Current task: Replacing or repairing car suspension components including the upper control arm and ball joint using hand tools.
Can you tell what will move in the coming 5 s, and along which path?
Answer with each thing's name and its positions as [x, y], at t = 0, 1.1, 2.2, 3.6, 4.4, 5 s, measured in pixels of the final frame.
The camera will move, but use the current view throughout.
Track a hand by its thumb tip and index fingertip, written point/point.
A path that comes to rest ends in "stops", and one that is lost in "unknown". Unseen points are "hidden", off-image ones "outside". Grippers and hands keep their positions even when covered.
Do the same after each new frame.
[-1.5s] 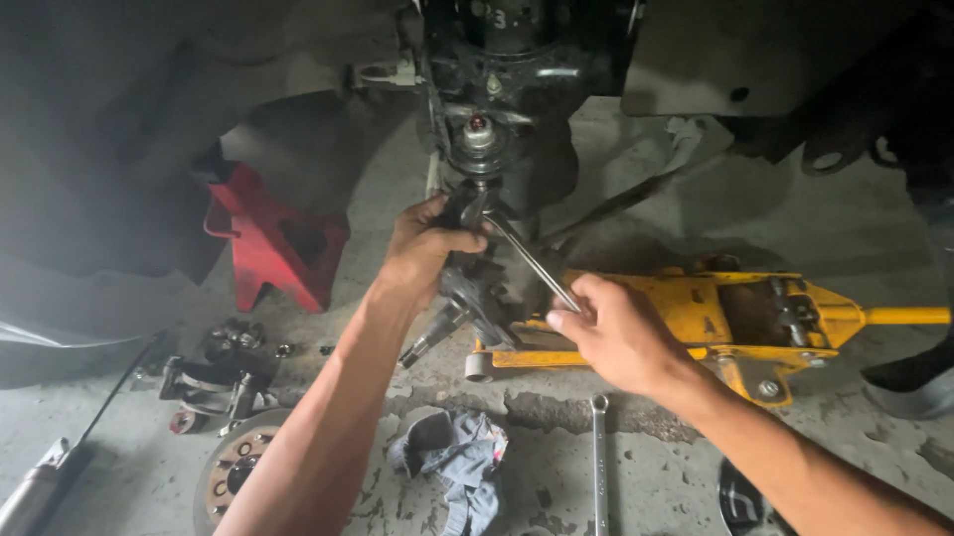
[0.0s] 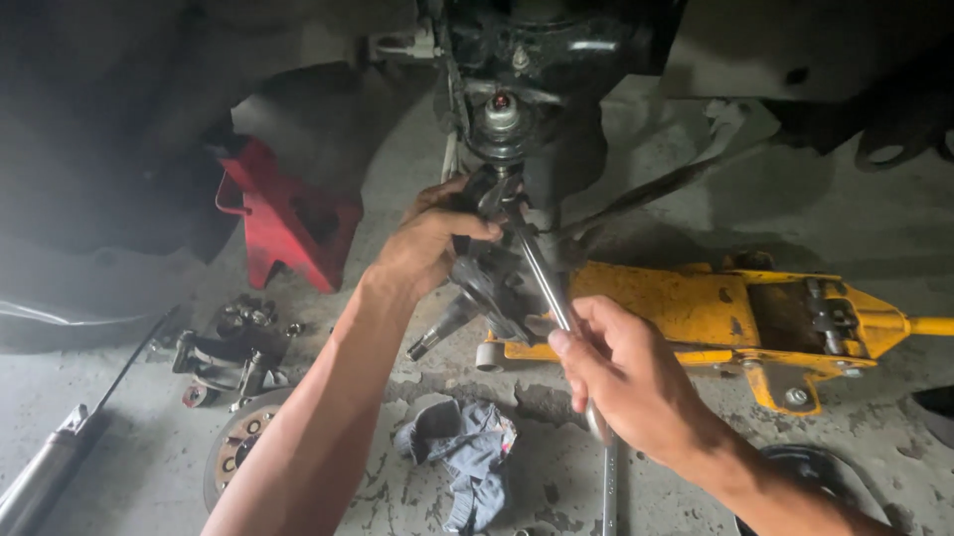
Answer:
large silver combination wrench: [556, 310] [527, 325] [576, 283] [565, 288] [532, 322] [579, 263]
left hand: [488, 235]/[498, 188] [482, 242]/[492, 192] [482, 233]/[481, 207] stops
right hand: [556, 340]/[551, 338] [532, 362]/[532, 345] [593, 310]/[595, 313] [563, 313]/[563, 307] [531, 347]/[535, 342] [592, 292]/[587, 289]

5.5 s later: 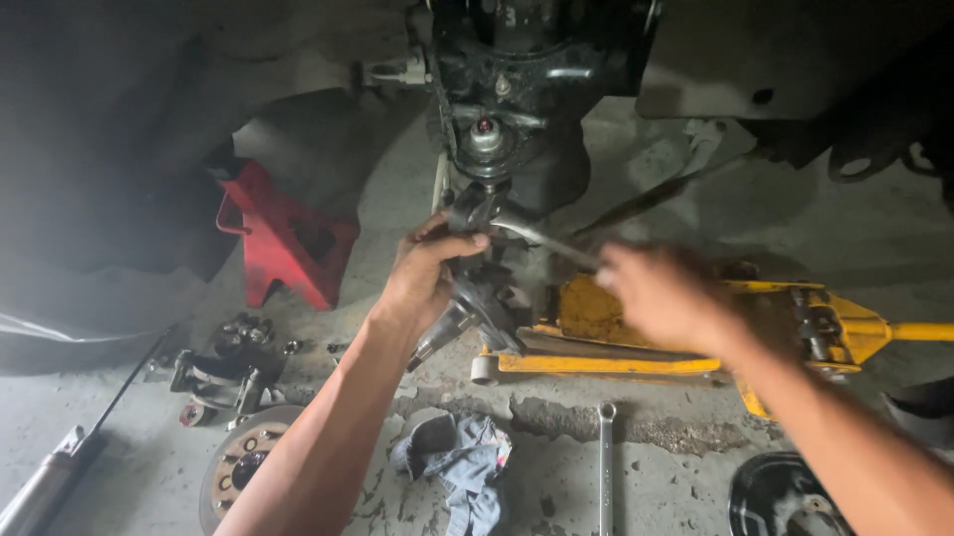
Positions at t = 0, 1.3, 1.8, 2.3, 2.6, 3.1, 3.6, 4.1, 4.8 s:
large silver combination wrench: [578, 258] [512, 325] [585, 211] [561, 308] [510, 319] [583, 211] [556, 294] [578, 261] [583, 278]
right hand: [600, 276]/[599, 272] [506, 350]/[510, 351] [626, 242]/[608, 227] [564, 336]/[567, 326] [504, 338]/[508, 328] [618, 245]/[600, 240] [558, 317]/[563, 317] [583, 280]/[578, 279] [596, 301]/[592, 276]

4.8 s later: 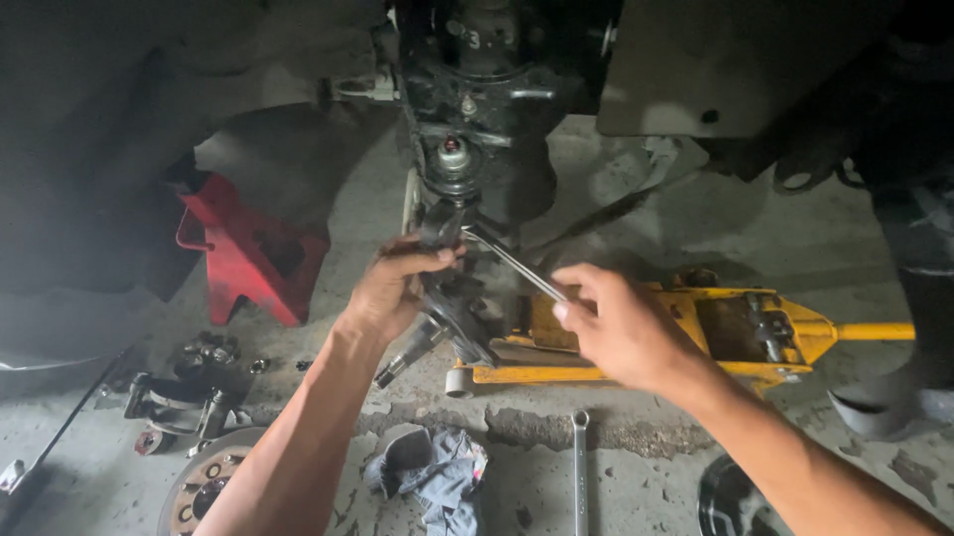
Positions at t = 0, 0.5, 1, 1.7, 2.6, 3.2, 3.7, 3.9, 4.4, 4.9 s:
large silver combination wrench: [546, 286] [543, 234] [542, 313] [556, 207] [480, 343] [504, 329] [516, 332] [567, 239] [561, 287] [480, 332]
left hand: [445, 255]/[454, 236] [446, 247]/[457, 230] [446, 239]/[462, 226] [448, 243]/[450, 228] [444, 238]/[453, 230] [461, 240]/[458, 230] [444, 235]/[447, 226] [437, 228]/[440, 222] [440, 229]/[430, 203] [458, 229]/[455, 209]
right hand: [558, 308]/[554, 284] [561, 234]/[579, 224] [557, 345]/[579, 324] [599, 235]/[590, 227] [471, 426]/[517, 352] [495, 418]/[537, 348] [524, 389]/[545, 368] [615, 274]/[614, 257] [598, 324]/[601, 302] [465, 416]/[508, 344]

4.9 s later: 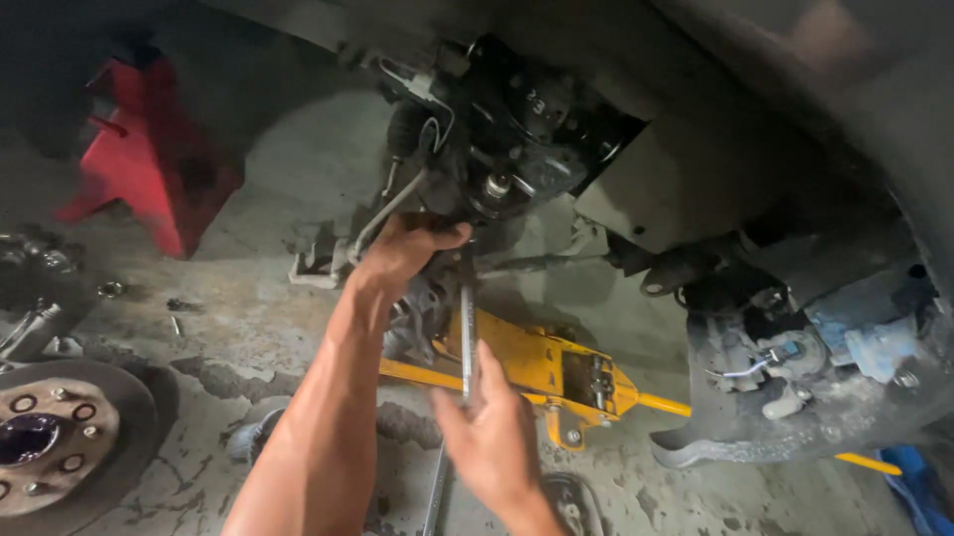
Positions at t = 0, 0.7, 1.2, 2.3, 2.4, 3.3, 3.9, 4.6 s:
large silver combination wrench: [468, 328] [512, 275] [459, 325] [524, 319] [524, 308] [509, 310] [520, 266] [493, 306]
left hand: [468, 234]/[462, 214] [467, 225]/[463, 214] [465, 224]/[462, 205] [475, 220]/[471, 215] [477, 219]/[472, 213] [476, 223]/[471, 236] [465, 227]/[463, 217] [458, 218]/[460, 220]
right hand: [437, 394]/[484, 344] [548, 300]/[544, 283] [429, 381]/[477, 327] [558, 350]/[557, 334] [550, 358]/[551, 340] [522, 357]/[539, 329] [553, 296]/[549, 277] [503, 340]/[522, 324]

